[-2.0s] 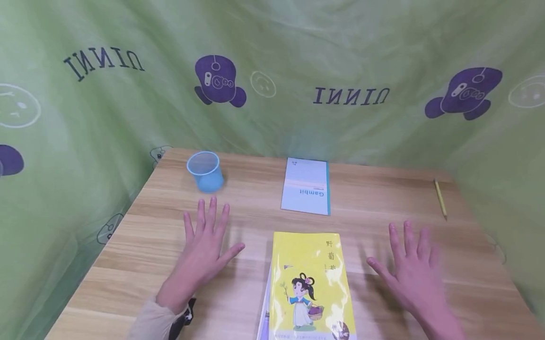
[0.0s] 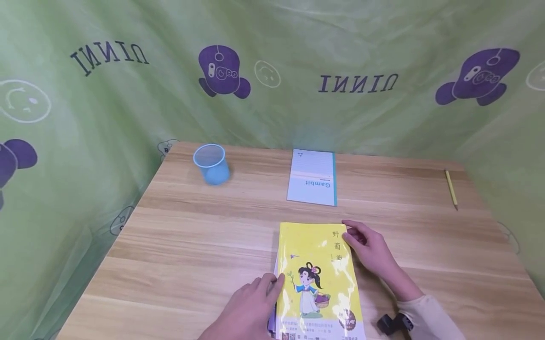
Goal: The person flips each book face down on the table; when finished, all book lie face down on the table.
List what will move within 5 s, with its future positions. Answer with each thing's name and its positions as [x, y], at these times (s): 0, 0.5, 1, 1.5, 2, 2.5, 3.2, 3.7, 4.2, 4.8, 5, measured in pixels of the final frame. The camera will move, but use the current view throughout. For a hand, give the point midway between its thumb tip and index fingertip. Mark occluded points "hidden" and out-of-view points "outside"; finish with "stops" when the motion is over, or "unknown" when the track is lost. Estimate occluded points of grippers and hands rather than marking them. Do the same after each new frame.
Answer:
yellow book with cartoon girl: [318, 278] [318, 278] [313, 277] [312, 277] [314, 274] [313, 262] [313, 252] [317, 249] [326, 249] stops
left hand: [289, 313] [282, 319] [281, 324] [282, 324] [283, 322] [279, 305] [279, 295] [280, 283] stops
right hand: [345, 229] [346, 232] [346, 234] [346, 233] [348, 227] [350, 212] [350, 202] [356, 201] [366, 203] [365, 210] [366, 210]

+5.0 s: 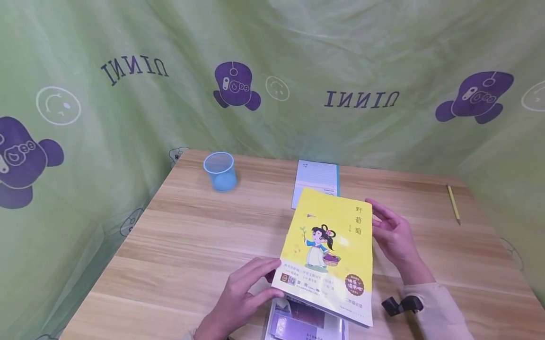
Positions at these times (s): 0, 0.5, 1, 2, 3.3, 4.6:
yellow book with cartoon girl: [329, 250] [332, 252] [334, 250] [324, 247] [313, 238] [308, 240]
left hand: [282, 281] [279, 283] [276, 279] [267, 279] [256, 267] [245, 253]
right hand: [369, 216] [372, 214] [377, 211] [378, 209] [366, 216] [369, 219]

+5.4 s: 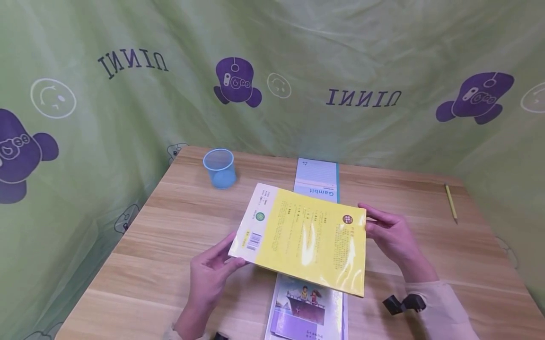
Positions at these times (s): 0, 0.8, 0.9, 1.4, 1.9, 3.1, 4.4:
yellow book with cartoon girl: [302, 237] [269, 237] [263, 236] [243, 240] [221, 246] [205, 252] [203, 251]
left hand: [239, 250] [206, 251] [202, 250] [181, 251] [164, 259] [153, 268] [147, 271]
right hand: [363, 217] [327, 218] [322, 218] [300, 224] [276, 229] [254, 232] [251, 232]

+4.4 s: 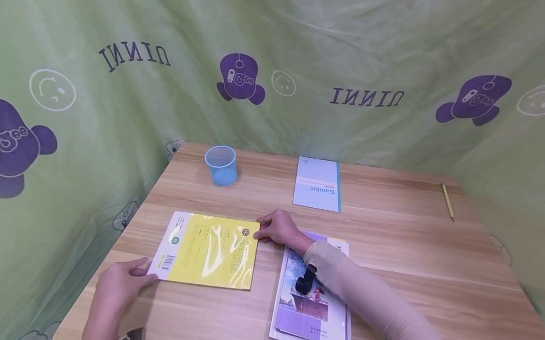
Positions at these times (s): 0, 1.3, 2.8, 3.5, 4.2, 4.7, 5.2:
left hand: [148, 269] [213, 252] [292, 293] [295, 291] [293, 291] [291, 290] [288, 310]
right hand: [254, 229] [308, 224] [346, 240] [345, 247] stops

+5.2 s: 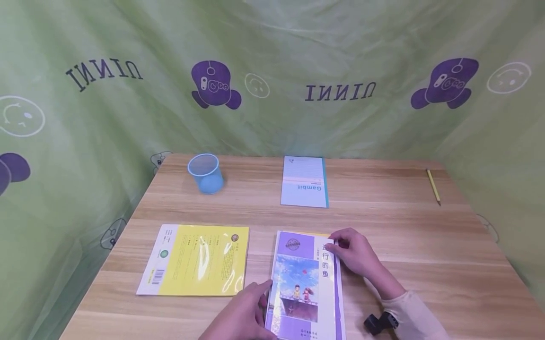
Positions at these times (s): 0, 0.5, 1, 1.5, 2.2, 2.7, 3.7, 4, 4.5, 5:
lavender book with children on a boat: [303, 284] [302, 284] [302, 284] [307, 281] [314, 278] [311, 269] [306, 256] stops
left hand: [277, 312] [275, 315] [274, 311] [277, 305] [285, 299] [279, 291] [273, 282] [272, 283] stops
right hand: [330, 244] [330, 244] [330, 245] [334, 243] [340, 238] [337, 227] [336, 217] stops

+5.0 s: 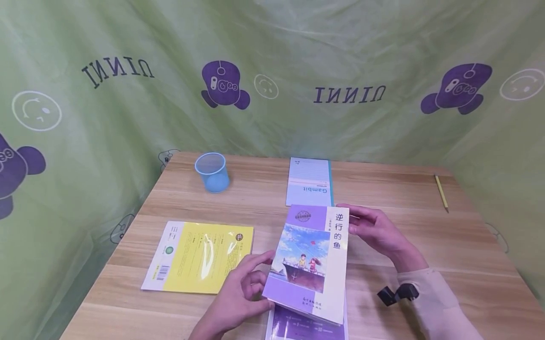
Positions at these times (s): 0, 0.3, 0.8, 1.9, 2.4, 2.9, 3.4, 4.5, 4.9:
lavender book with children on a boat: [311, 259] [312, 256] [313, 253] [307, 245] [304, 235] [303, 235] [304, 237] [306, 242] [308, 243]
left hand: [273, 281] [274, 280] [267, 272] [260, 259] [256, 258] [252, 254] [255, 256] [256, 262] [257, 262]
right hand: [345, 221] [349, 223] [350, 221] [351, 212] [350, 214] [352, 217] [354, 220] [357, 223] [359, 223]

